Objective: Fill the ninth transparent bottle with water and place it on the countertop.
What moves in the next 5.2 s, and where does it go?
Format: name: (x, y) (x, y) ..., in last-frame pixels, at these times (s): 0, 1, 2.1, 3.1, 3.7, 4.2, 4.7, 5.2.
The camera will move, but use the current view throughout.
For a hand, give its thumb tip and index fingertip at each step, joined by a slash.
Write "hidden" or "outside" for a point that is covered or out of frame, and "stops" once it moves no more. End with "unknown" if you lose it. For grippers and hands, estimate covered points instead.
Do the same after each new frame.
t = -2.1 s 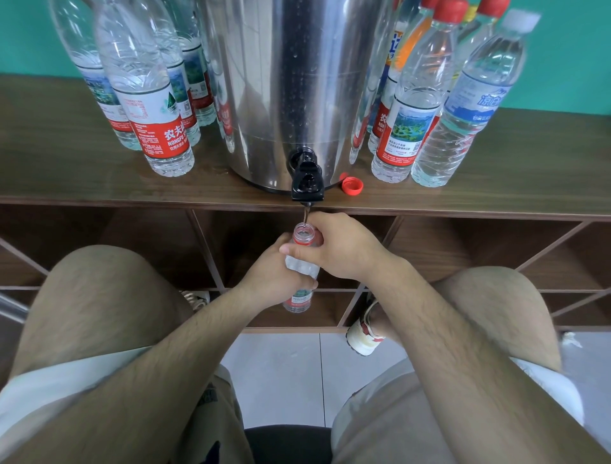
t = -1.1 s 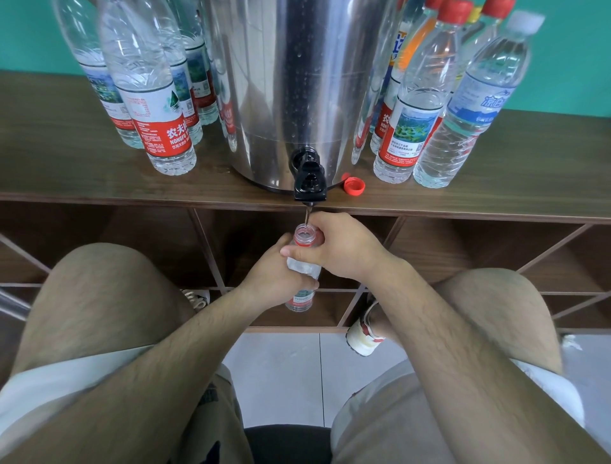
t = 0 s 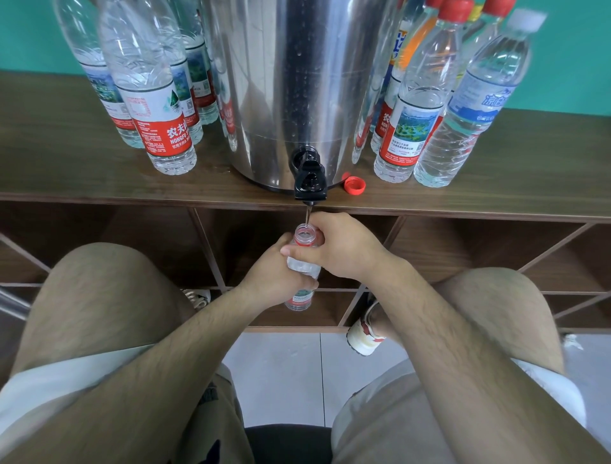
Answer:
clear water bottle with red label: (303, 268) (305, 265) (304, 255) stops
black dispenser tap lever: (310, 187) (310, 187) (310, 187) (322, 182) stops
left hand: (319, 284)/(307, 238) (322, 281)/(311, 242) (320, 269)/(306, 237) stops
right hand: (283, 246)/(308, 243) (286, 239)/(310, 241) (313, 204)/(329, 186) (331, 186)/(309, 166) (331, 184)/(311, 166) (332, 184)/(312, 167) (333, 183)/(312, 167) (342, 187)/(313, 167)

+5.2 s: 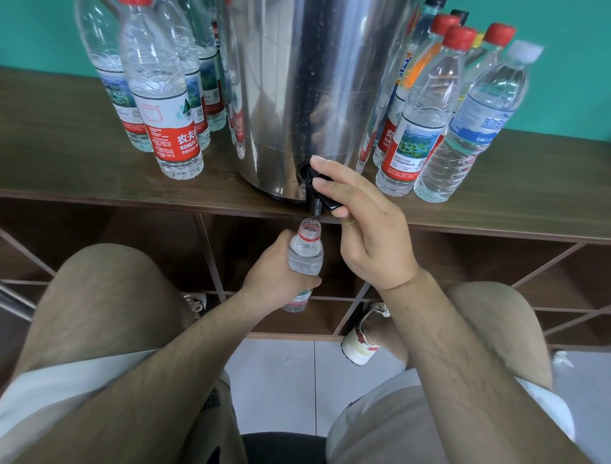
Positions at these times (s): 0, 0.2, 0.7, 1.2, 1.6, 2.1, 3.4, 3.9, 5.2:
clear water bottle with red label: (305, 263) (304, 263) (304, 262) (304, 263) (304, 263) (303, 263) (306, 274) (305, 286) (325, 308)
red bottle cap: hidden hidden hidden hidden hidden hidden (324, 241) (332, 253) (345, 261)
black dispenser tap lever: (326, 195) (325, 195) (326, 194) (324, 192) (322, 181) (318, 153) (323, 156) stops
left hand: (322, 277)/(305, 244) (321, 279)/(306, 244) (323, 278)/(306, 243) (323, 278)/(305, 243) (322, 278)/(306, 244) (322, 278)/(305, 245) (320, 290)/(310, 256) (314, 307)/(320, 273) (353, 324)/(337, 274)
right hand: (346, 199)/(319, 179) (347, 200)/(321, 180) (349, 200)/(321, 178) (354, 201)/(319, 175) (359, 186)/(324, 168) (343, 135)/(327, 125) (326, 253)/(311, 232) (309, 251)/(331, 249) (327, 243)/(369, 278)

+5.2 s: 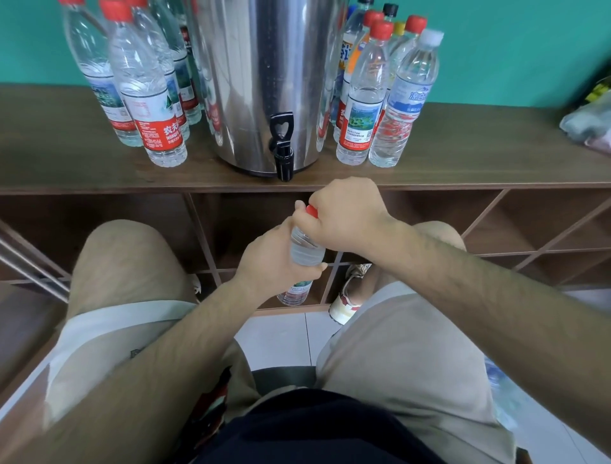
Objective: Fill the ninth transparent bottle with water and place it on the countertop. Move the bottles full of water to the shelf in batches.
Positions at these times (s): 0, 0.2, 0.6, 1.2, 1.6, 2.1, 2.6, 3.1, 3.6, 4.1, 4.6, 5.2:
clear water bottle with red label: (303, 256) (293, 253) (185, 171) (83, 101) (84, 106) (94, 120) hidden hidden hidden hidden hidden hidden
red bottle cap: (311, 211) (304, 205) (151, 62) (35, 1) (31, 14) (41, 27) hidden hidden hidden hidden hidden hidden
left hand: (326, 265)/(309, 229) (318, 257)/(300, 226) (216, 163)/(193, 130) (113, 93)/(63, 72) (124, 123)/(67, 95) (135, 135)/(82, 121) unknown
right hand: (296, 198)/(332, 223) (288, 203)/(316, 210) (215, 185)/(214, 122) (117, 110)/(167, 69) (129, 122)/(170, 84) (133, 140)/(171, 103) unknown

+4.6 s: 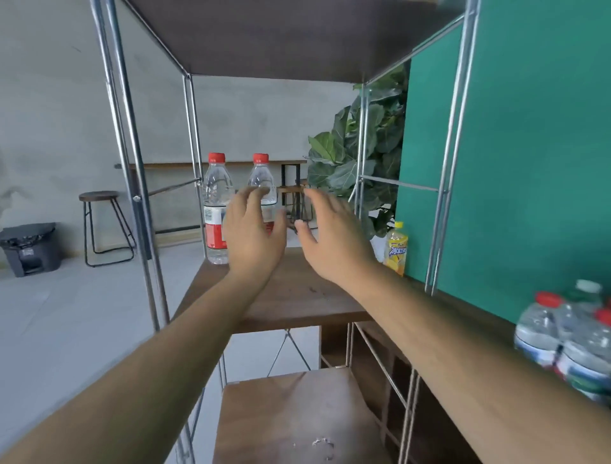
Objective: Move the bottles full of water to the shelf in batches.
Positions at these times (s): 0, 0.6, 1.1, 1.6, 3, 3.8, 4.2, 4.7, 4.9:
red-capped water bottle: (537, 335) (537, 335) (537, 335) (548, 341) (320, 194) (309, 207) (311, 199) stops
red-capped water bottle: (587, 359) (587, 359) (587, 359) (598, 362) (367, 195) (341, 209) stops
left hand: (280, 210)/(266, 192) (538, 307)/(532, 266) (568, 349)/(576, 305) (559, 360)/(558, 306) (349, 190)/(304, 129) (327, 207)/(294, 163) (330, 218)/(315, 198) (550, 330)/(543, 292) (562, 330)/(551, 294)
right hand: (301, 218)/(308, 187) (584, 331)/(603, 298) (581, 359)/(593, 314) (565, 356)/outside (343, 179)/(385, 134) (327, 198)/(358, 171) (356, 211)/(360, 196) (572, 321)/(580, 301) (594, 337)/outside

